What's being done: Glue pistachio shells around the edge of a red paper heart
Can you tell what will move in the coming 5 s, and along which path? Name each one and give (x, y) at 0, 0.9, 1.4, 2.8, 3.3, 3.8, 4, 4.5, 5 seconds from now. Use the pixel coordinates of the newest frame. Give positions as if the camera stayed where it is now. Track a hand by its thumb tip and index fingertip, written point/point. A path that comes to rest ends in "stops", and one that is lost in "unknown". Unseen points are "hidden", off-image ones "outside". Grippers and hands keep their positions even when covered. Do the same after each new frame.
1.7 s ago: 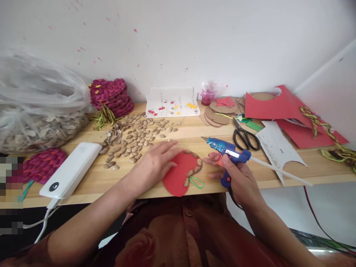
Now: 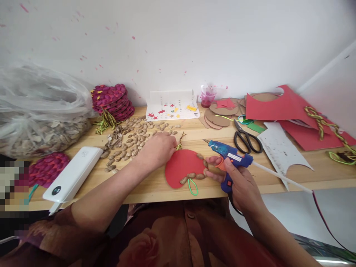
red paper heart with green loop: (184, 168) (184, 168) (184, 168) (184, 168) (184, 168) (184, 168) (184, 168) (180, 171) (175, 168)
left hand: (171, 146)/(173, 148) (172, 148)/(173, 150) (176, 134)/(178, 135) (193, 166)/(197, 156) (194, 168)/(199, 154) (194, 168)/(201, 156) (194, 169)/(201, 156) (176, 193)/(175, 160) (154, 177)/(166, 155)

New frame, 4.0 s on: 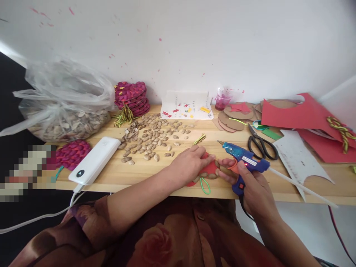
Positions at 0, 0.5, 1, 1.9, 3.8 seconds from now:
red paper heart with green loop: (201, 168) (196, 167) (192, 164) stops
left hand: (206, 169)/(214, 157) (189, 190)/(191, 157) (169, 171)/(182, 152) (164, 154)/(165, 156) (178, 212)/(194, 212)

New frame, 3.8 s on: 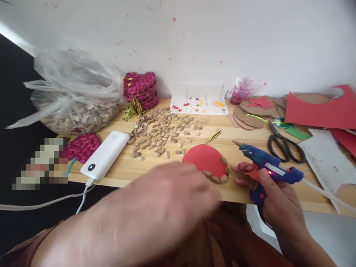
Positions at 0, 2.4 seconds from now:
left hand: (196, 220)/(214, 220) (155, 136)/(156, 138)
right hand: (256, 167)/(246, 167) (254, 160)/(249, 163)

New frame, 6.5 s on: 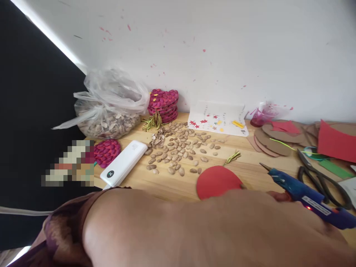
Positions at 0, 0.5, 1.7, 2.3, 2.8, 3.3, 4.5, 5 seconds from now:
pistachio shell: hidden hidden hidden (186, 126) (233, 156) (227, 168) stops

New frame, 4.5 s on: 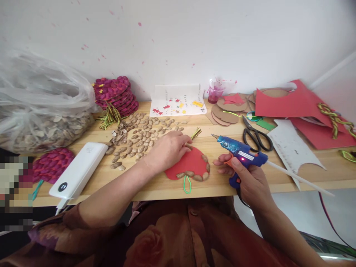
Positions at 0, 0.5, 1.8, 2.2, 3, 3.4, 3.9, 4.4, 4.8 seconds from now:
left hand: (186, 147)/(190, 145) (181, 146)/(186, 150) (182, 145)/(185, 146) (169, 139)/(170, 141) (146, 137)/(148, 138) (152, 137)/(156, 138) (155, 133)/(158, 135) (163, 132)/(167, 134) (166, 133)/(168, 136)

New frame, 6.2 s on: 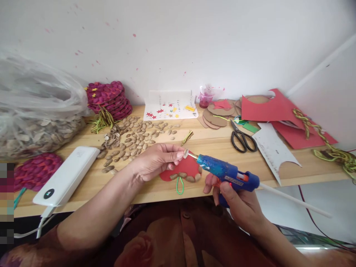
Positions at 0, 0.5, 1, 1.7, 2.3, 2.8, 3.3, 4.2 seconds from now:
right hand: (222, 182)/(210, 184) (221, 184)/(213, 186) (221, 183)/(213, 189) (219, 182)/(213, 191) (220, 182)/(213, 191) (218, 182)/(212, 192) (217, 186)/(210, 194) (216, 184)/(211, 195)

